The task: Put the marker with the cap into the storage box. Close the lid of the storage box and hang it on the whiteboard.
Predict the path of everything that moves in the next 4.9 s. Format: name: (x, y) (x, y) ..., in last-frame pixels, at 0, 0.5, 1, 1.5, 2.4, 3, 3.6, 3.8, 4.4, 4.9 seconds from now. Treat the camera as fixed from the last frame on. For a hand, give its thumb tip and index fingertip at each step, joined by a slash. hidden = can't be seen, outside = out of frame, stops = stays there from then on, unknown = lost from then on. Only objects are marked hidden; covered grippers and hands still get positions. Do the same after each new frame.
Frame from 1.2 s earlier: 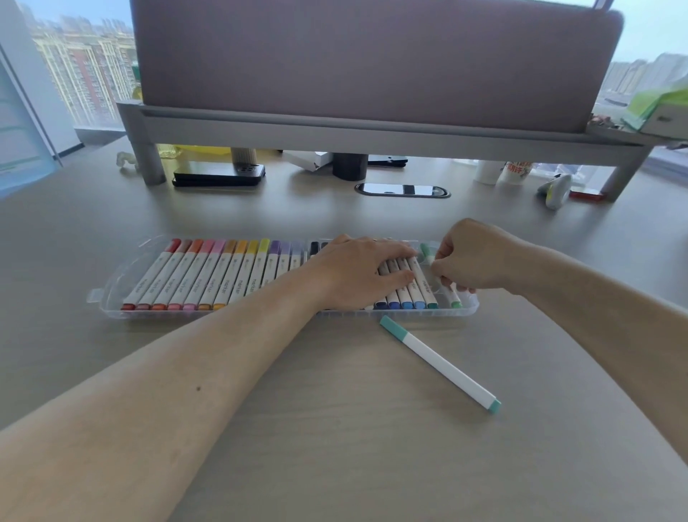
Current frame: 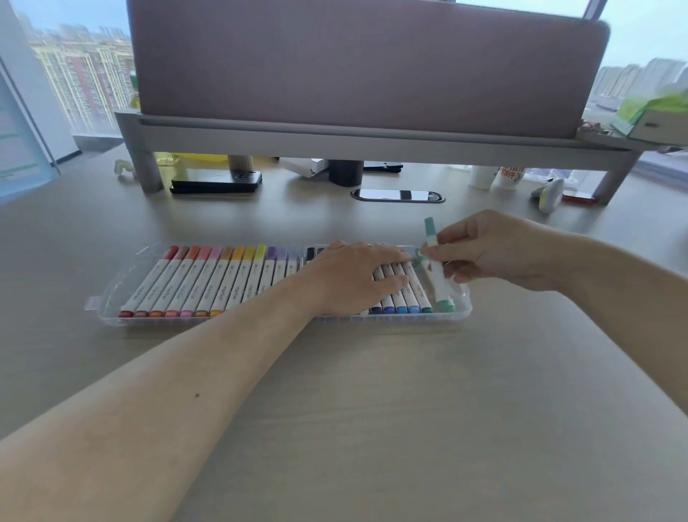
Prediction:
white marker with teal cap: (436, 264) (425, 280) (424, 283) hidden hidden hidden hidden hidden hidden hidden
clear plastic marker storage box: (284, 283) (284, 283) (284, 283) (284, 283) (294, 287) (352, 274) (348, 285) (322, 284) (292, 277) (301, 277)
left hand: (404, 273)/(409, 255) (404, 274)/(408, 252) (409, 274)/(423, 266) (382, 281)/(377, 244) (121, 225)/(99, 202) (413, 266)/(436, 233) (442, 348)/(418, 315) (341, 336)/(336, 341) (294, 328)/(292, 334) (271, 321)/(292, 313)
right hand: (423, 254)/(427, 268) (403, 270)/(429, 277) (418, 286)/(443, 285) (390, 283)/(396, 248) (401, 305)/(429, 252) (503, 266)/(479, 255) (492, 269)/(449, 261) (427, 318)/(398, 298) (320, 332)/(322, 326) (334, 317)/(333, 310)

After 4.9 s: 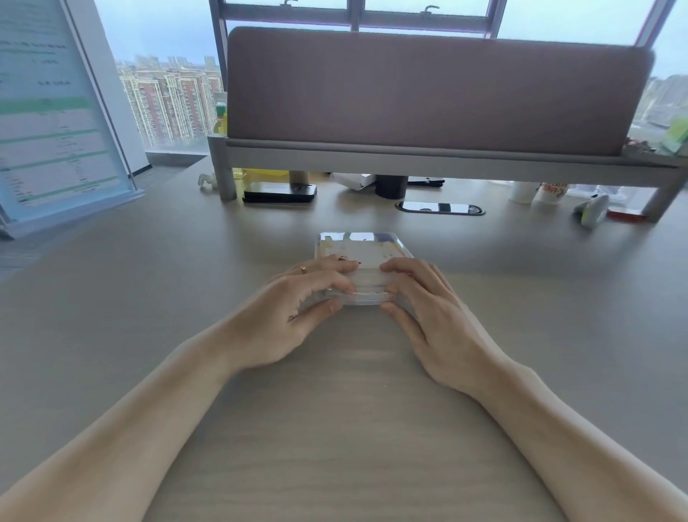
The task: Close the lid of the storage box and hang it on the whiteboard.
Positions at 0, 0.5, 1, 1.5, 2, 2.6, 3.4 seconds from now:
clear plastic marker storage box: (363, 268) (355, 268) (357, 265) (266, 254) outside hidden hidden
left hand: (339, 301)/(354, 296) (349, 300)/(345, 311) (350, 294)/(348, 302) (219, 247)/(210, 231) outside unknown
right hand: (388, 302)/(386, 298) (411, 301)/(388, 294) (395, 269)/(418, 242) (300, 251)/(298, 253) outside unknown

